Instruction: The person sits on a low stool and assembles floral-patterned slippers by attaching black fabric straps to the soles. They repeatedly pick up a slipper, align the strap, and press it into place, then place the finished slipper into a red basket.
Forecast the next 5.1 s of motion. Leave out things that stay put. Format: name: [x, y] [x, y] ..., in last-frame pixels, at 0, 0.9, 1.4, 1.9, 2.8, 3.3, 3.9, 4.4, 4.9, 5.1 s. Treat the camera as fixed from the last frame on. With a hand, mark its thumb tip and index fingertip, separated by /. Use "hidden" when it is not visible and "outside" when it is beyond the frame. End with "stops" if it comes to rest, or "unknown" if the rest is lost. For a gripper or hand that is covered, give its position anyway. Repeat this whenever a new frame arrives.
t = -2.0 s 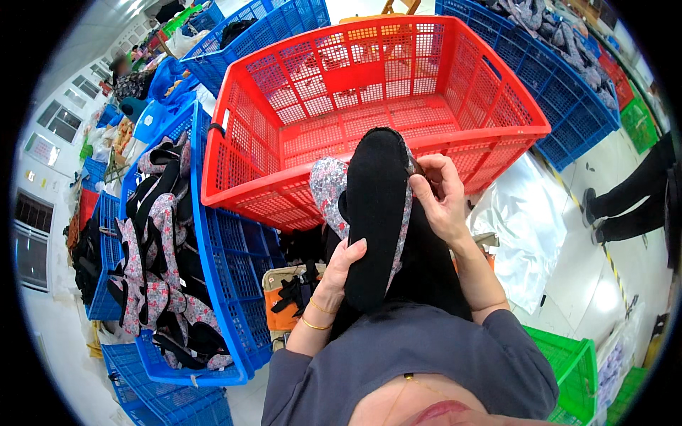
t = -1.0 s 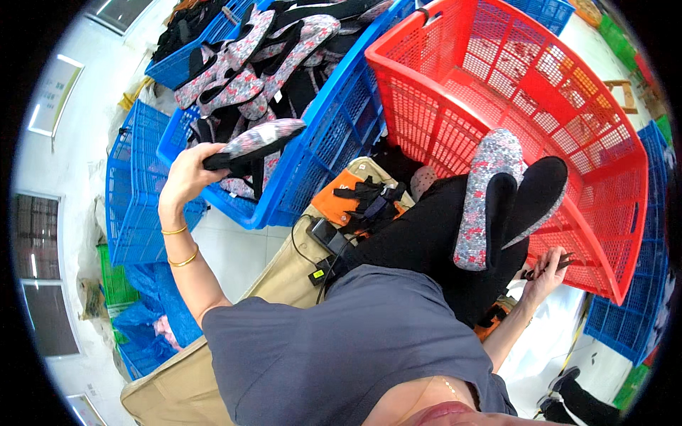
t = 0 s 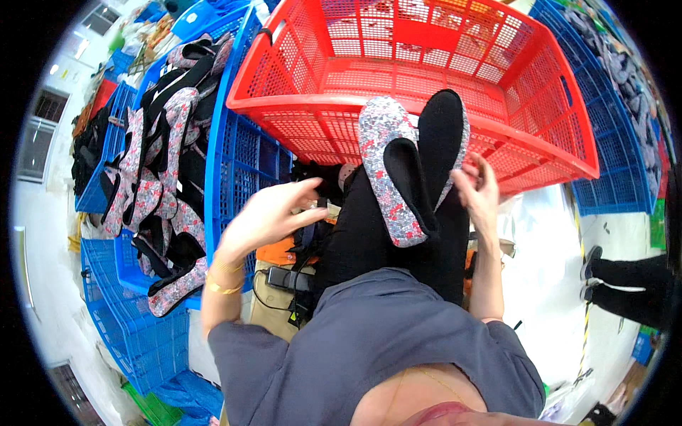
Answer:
pink floral slipper with black sole: [442, 144] [494, 135] [471, 163] [467, 173] [469, 180] [97, 210] [187, 294] [193, 297] stops
pink floral slipper with black sole: [395, 170] [395, 170] [395, 170] [395, 170] [395, 170] [395, 170] [427, 174] [502, 169] [469, 162] [482, 173]
small thread snips: [472, 176] [522, 156] [519, 156] [515, 157] [538, 176] [483, 184] [465, 164] [501, 173] [541, 186] [536, 178]
left hand: [321, 213]/[314, 178] [408, 162]/[397, 121] [441, 172]/[448, 156] [430, 186]/[438, 164] [420, 188]/[428, 166] [105, 225]/[89, 219] [181, 246]/[166, 237] [474, 213]/[475, 189] [445, 207]/[451, 186] [443, 215]/[446, 197]
right hand: [457, 173]/[469, 159] [509, 148]/[512, 160] [510, 168]/[516, 149] [509, 169]/[518, 156] [546, 167]/[537, 161] [462, 183]/[464, 179] [448, 168]/[445, 160] [499, 151]/[484, 143] [533, 170]/[519, 162] [524, 166]/[516, 156]

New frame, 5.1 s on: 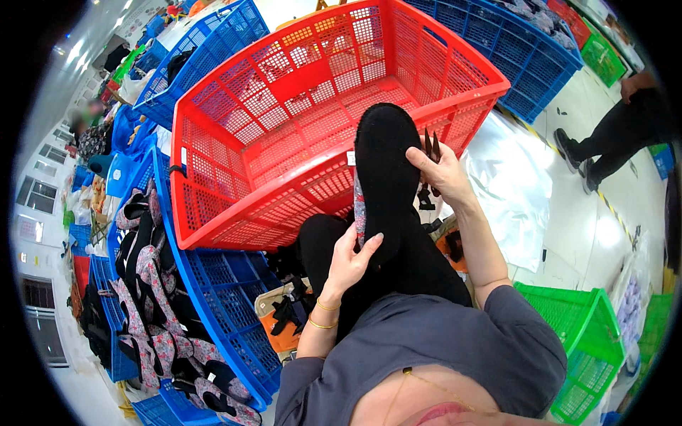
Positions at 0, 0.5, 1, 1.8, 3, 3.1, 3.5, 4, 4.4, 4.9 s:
pink floral slipper with black sole: [385, 181] [392, 186] [346, 187] hidden hidden hidden hidden hidden hidden hidden
small thread snips: [432, 148] [429, 170] [403, 170] [381, 189] [390, 181] [393, 182] [398, 197] [433, 187] [426, 189] [426, 187]
large red plastic crate: [320, 124] [320, 124] [320, 124] [320, 124] [320, 124] [320, 124] [320, 124] [336, 101] [333, 107] [329, 108]
left hand: [379, 237]/[374, 220] [382, 249]/[379, 231] [329, 244]/[321, 230] [215, 232]/[199, 220] [195, 278]/[181, 270] [198, 300]/[184, 290] [296, 183]/[289, 164] [402, 142]/[382, 126] [396, 141]/[382, 130] [394, 139]/[381, 129]
right hand: [410, 149]/[403, 145] [413, 174]/[406, 168] [389, 170]/[379, 166] [369, 193]/[361, 191] [375, 187]/[368, 189] [378, 187]/[371, 188] [387, 194]/[381, 188] [417, 188]/[406, 188] [411, 187]/[400, 190] [409, 187]/[401, 188]

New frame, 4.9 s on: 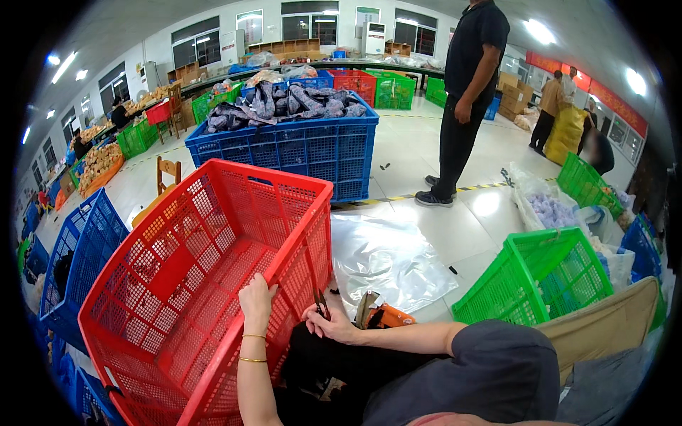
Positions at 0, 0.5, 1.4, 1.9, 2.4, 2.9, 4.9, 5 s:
small thread snips: [322, 306] [322, 306] [316, 310] [316, 310] [318, 308] [314, 260] [298, 225] [296, 229]
large red plastic crate: [208, 290] [210, 290] [212, 290] [212, 290] [214, 302] [211, 307] [214, 282] [215, 283]
right hand: [310, 314]/[305, 319] [310, 315]/[305, 320] [306, 319]/[301, 323] [305, 319]/[300, 323] [307, 317]/[303, 321] [308, 271]/[300, 273] [284, 236]/[307, 233] [284, 237]/[302, 239]

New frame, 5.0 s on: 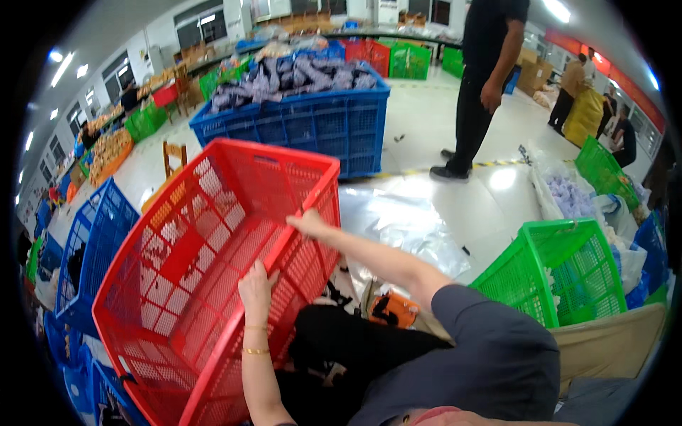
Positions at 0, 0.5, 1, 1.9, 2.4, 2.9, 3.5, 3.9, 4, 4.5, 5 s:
small thread snips: [299, 213] [382, 247] [346, 268] [393, 258] [395, 271] [502, 212] [412, 250] [408, 253] [410, 258] [403, 283] [524, 191]
large red plastic crate: [218, 272] [246, 271] [258, 244] [251, 245] [251, 252] [256, 257] [253, 258] [252, 260] [251, 261] [249, 256] [250, 254]
clear plastic bag: [405, 229] [405, 229] [405, 229] [398, 234] [402, 246] [461, 214] [478, 223] stops
clear plastic bag: hidden hidden hidden hidden hidden [390, 237] [412, 232] [412, 232] [413, 234] [400, 272] [487, 198]
left hand: [275, 275]/[259, 274] [275, 274]/[257, 277] [269, 284]/[253, 282] [238, 300]/[226, 296] [238, 294]/[224, 292] [234, 294]/[221, 292] [229, 294]/[215, 288] [227, 297]/[213, 293] [227, 298]/[213, 294] [234, 292]/[218, 290] [237, 289]/[221, 289]
right hand: [287, 221]/[306, 223] [376, 252]/[382, 257] [349, 273]/[351, 249] [396, 258]/[399, 255] [395, 271]/[400, 271] [494, 216]/[498, 221] [422, 248]/[418, 239] [414, 250]/[409, 241] [418, 256]/[415, 252] [404, 286]/[405, 288] [511, 196]/[516, 203]

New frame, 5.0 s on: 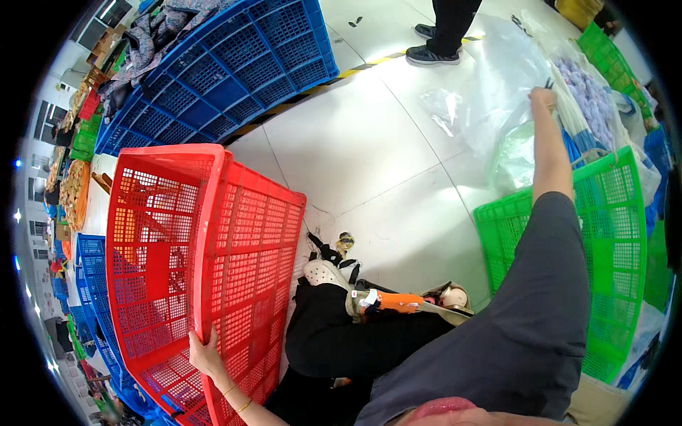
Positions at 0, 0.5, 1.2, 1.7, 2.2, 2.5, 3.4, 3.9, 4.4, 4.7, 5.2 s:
small thread snips: [548, 85] [352, 171] [203, 227] [172, 241] [152, 251] hidden hidden hidden [264, 26] [236, 118] [301, 302]
large red plastic crate: [202, 277] [181, 311] [192, 339] [177, 343] [157, 311] [159, 309] [160, 298] [159, 288] [156, 299] [152, 317] [164, 339]
clear plastic bag: [499, 91] [475, 119] stops
blue crate of blue floral slippers: [218, 72] [218, 72] [218, 72] [218, 72] [218, 72] [218, 72] [207, 96] [217, 83] [201, 103] [183, 147] [239, 282]
left hand: [210, 329]/[197, 337] [201, 349]/[175, 343] [225, 419]/[223, 424] [215, 405]/[214, 412] [176, 385]/[178, 394] [163, 378]/[164, 384] [166, 391]/[169, 393] [167, 392]/[168, 394] [167, 389]/[169, 393] [173, 382]/[160, 388] [246, 385]/[238, 377]
right hand: [531, 90]/[538, 98] [351, 173]/[352, 175] [191, 241]/[201, 246] [160, 251]/[170, 241] [149, 265]/[155, 260] [226, 135]/[227, 131] [265, 1]/outside outside [255, 28]/[263, 23] [235, 113]/[241, 106] [324, 296]/[315, 288]

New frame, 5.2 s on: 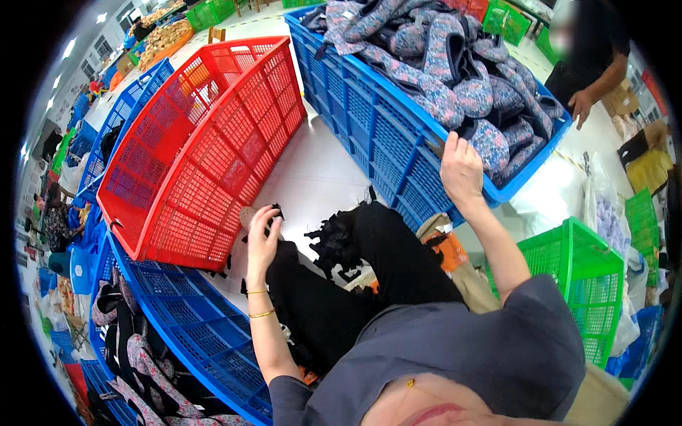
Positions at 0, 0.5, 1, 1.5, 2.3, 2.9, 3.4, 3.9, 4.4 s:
small thread snips: [436, 148] [492, 163] [517, 177] hidden hidden [355, 235] [356, 238] [373, 245] [384, 246]
blue crate of blue floral slippers: [426, 112] [455, 169] [470, 129] [454, 145] stops
blue floral slipper with navy lining: [443, 48] [443, 48] [443, 48] [507, 81] [359, 204] [331, 229] stops
left hand: [279, 223]/[276, 214] [311, 245]/[314, 240] [333, 250]/[344, 252] [345, 256]/[349, 258] [337, 244]/[325, 231] [349, 266]/[348, 263] [357, 263]/[354, 260] [359, 268]/[353, 267] [357, 265]/[351, 258]
right hand: [452, 149]/[454, 140] [496, 163]/[502, 152] [518, 174]/[525, 166] [485, 117]/[493, 105] [357, 180]/[346, 174] [346, 245]/[344, 238] [348, 246]/[349, 243] [361, 254]/[365, 255] [371, 252]/[374, 247]

